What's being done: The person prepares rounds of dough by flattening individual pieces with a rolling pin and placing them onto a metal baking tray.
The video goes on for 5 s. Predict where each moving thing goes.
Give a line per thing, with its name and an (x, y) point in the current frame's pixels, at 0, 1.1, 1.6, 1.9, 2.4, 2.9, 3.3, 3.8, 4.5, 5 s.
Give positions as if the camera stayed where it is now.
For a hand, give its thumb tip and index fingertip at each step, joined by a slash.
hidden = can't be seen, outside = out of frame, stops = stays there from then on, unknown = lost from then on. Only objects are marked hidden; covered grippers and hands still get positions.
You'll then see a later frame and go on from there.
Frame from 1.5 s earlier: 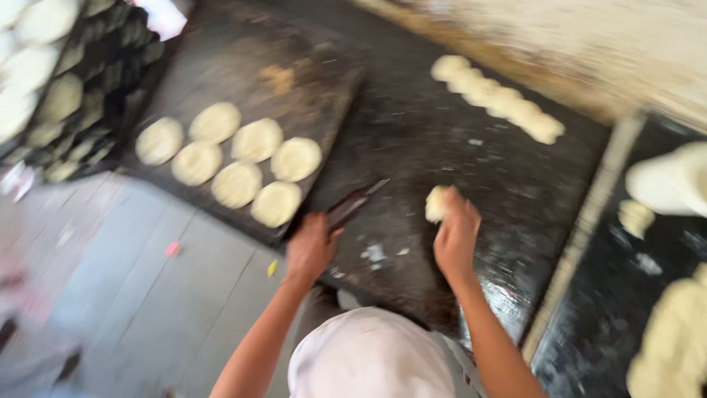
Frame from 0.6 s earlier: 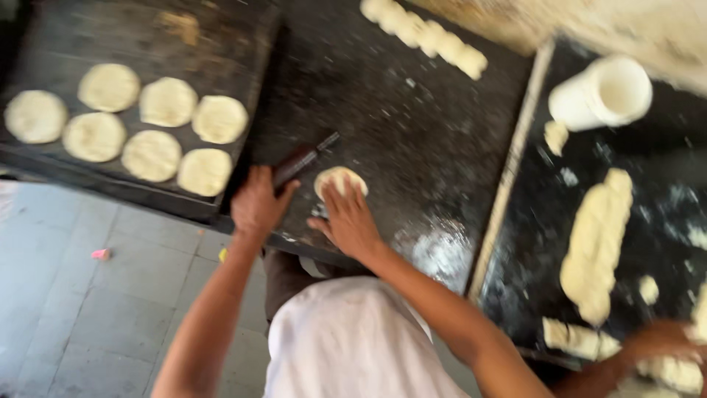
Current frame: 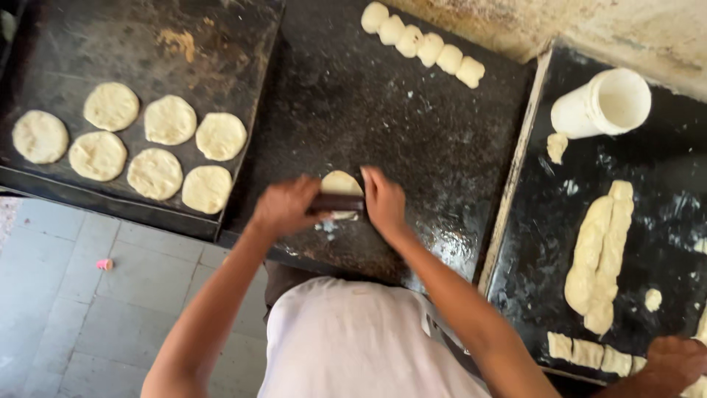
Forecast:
dark wooden rolling pin: (331, 202) hidden (307, 174) (304, 175) (298, 179) (300, 169) (328, 171) (334, 210) (288, 174) (289, 182)
piece of dough: (340, 193) (61, 63) stops
piece of dough: (471, 72) (471, 72) (471, 72) (490, 38) (372, 182) (347, 183) (344, 174) (341, 184) (216, 72) (237, 56)
left hand: (329, 211)/(315, 183) (286, 211)/(287, 191) (295, 197)/(280, 174) (297, 198)/(279, 177) (295, 199)/(272, 182) (298, 194)/(277, 174) (323, 191)/(300, 169) (324, 212)/(314, 182) (284, 194)/(265, 171) (284, 195)/(270, 172)
right hand: (363, 170)/(362, 164) (24, 39)/outside (437, 90)/(437, 87) (481, 52)/(497, 23) (366, 196)/(373, 176) (335, 217)/(346, 175) (363, 153)/(362, 144) (366, 170)/(366, 157) (217, 75)/(232, 87) (236, 97)/(236, 89)

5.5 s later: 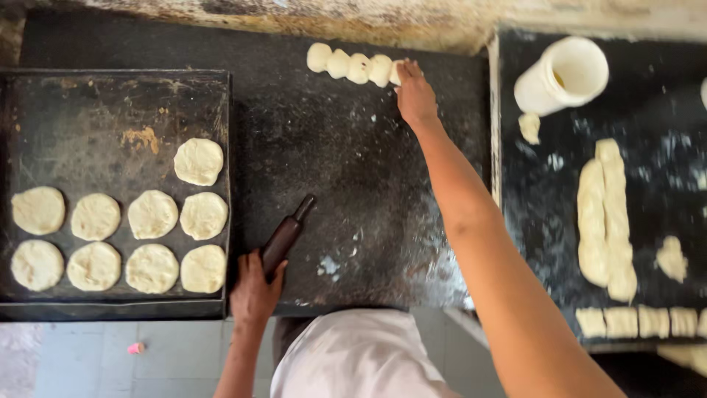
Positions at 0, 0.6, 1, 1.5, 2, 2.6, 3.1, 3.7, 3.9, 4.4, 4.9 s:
dark wooden rolling pin: (279, 243) (277, 247) (278, 246) (318, 249) (322, 275) (263, 250) (272, 257) (276, 242) (270, 247) (269, 246) (276, 231)
piece of dough: (399, 72) (351, 226) (329, 245) (326, 242) (329, 245) (134, 198) (133, 152) stops
piece of dough: (380, 71) (380, 71) (380, 71) (380, 71) (380, 71) (380, 71) (380, 71) (378, 62) (359, 175) (316, 224) (321, 237)
left hand: (284, 262)/(257, 250) (281, 265)/(253, 254) (283, 267)/(253, 255) (315, 263)/(292, 249) (315, 286)/(297, 260) (263, 270)/(243, 252) (271, 277)/(255, 254) (273, 267)/(251, 249) (273, 266)/(249, 251) (271, 272)/(246, 259) (288, 248)/(257, 248)
right hand: (398, 91)/(400, 67) (357, 232)/(348, 217) (331, 268)/(320, 234) (332, 224)/(329, 211) (347, 232)/(348, 211) (151, 180)/(150, 189) (163, 187)/(142, 178) (389, 69)/(385, 57) (377, 185)/(371, 172) (325, 232)/(310, 219) (304, 276)/(304, 252)

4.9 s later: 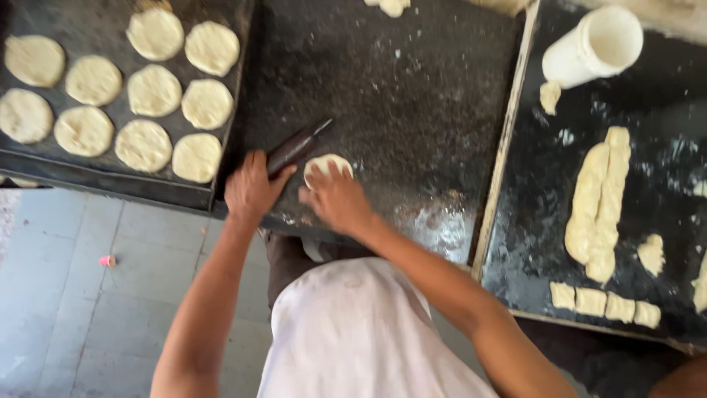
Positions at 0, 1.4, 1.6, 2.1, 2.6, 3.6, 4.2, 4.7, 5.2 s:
dark wooden rolling pin: (287, 153) (267, 184) (296, 148) (292, 164) (289, 156) (329, 184) (266, 154) (274, 168) (299, 168)
piece of dough: (328, 174) (90, 30) (107, 33) stops
piece of dough: (393, 6) (393, 6) (393, 6) outside (365, 154) (333, 182) (328, 177) outside (54, 14)
left hand: (295, 173)/(265, 166) (273, 186)/(258, 162) (272, 186)/(263, 161) (282, 182)/(267, 156) (287, 176)/(265, 158) (325, 196)/(304, 168) (273, 182)/(248, 170) (275, 181)/(260, 160) (289, 193)/(281, 168)
right hand: (307, 201)/(311, 179) (48, 20)/(54, 24) outside outside (353, 165)/(366, 139) (354, 141)/(352, 137) (326, 176)/(331, 166) outside/(13, 0) (214, 20)/(222, 21)

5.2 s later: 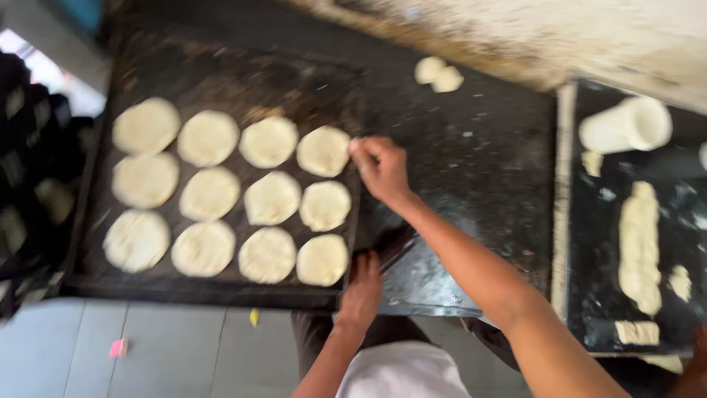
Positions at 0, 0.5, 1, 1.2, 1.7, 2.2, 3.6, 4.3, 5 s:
dark wooden rolling pin: (390, 248) (399, 240) (404, 247) (403, 256) (443, 254) (435, 273) (395, 237) (406, 247) (443, 254)
piece of dough: (446, 78) (495, 143) (442, 218) (442, 257) (438, 244) (443, 256) (337, 94) stops
piece of dough: (429, 70) (429, 70) (429, 70) (429, 70) (429, 70) (429, 70) (466, 153) (437, 258) (429, 258)
left hand: (382, 272)/(372, 248) (400, 261)/(379, 245) (404, 267)/(382, 254) (403, 272)/(383, 258) (443, 272)/(420, 246) (430, 285)/(416, 265) (391, 256)/(369, 239) (410, 263)/(388, 246) (442, 260)/(414, 246)
right hand: (356, 135)/(357, 132) (513, 166)/(519, 149) (458, 230)/(451, 226) (457, 283)/(457, 240) (470, 233)/(467, 222) (474, 246)/(478, 228) (472, 167)/(482, 142) (453, 296)/(457, 257) (467, 225)/(462, 217)

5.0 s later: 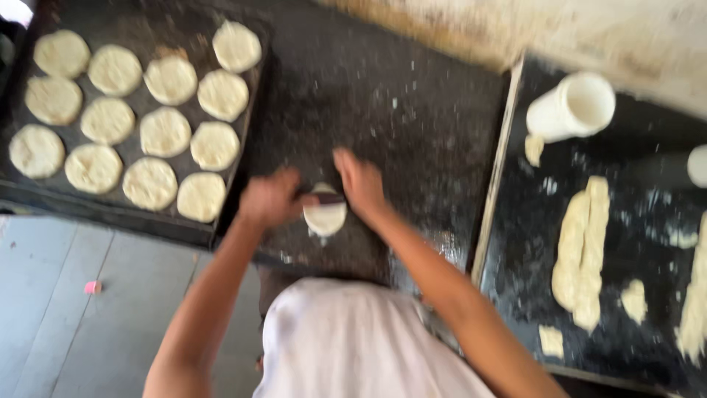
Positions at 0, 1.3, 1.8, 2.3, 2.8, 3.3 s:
dark wooden rolling pin: (315, 199) (278, 181) (282, 182) (264, 240) (219, 302) outside
piece of dough: (325, 211) (170, 23) stops
left hand: (315, 205)/(291, 191) (267, 200)/(252, 177) (283, 196)/(261, 179) (267, 257)/(241, 243) (229, 320)/(205, 313) outside
right hand: (336, 170)/(334, 162) (322, 134)/(317, 131) (608, 70)/(606, 81) (597, 44)/(596, 55) outside outside

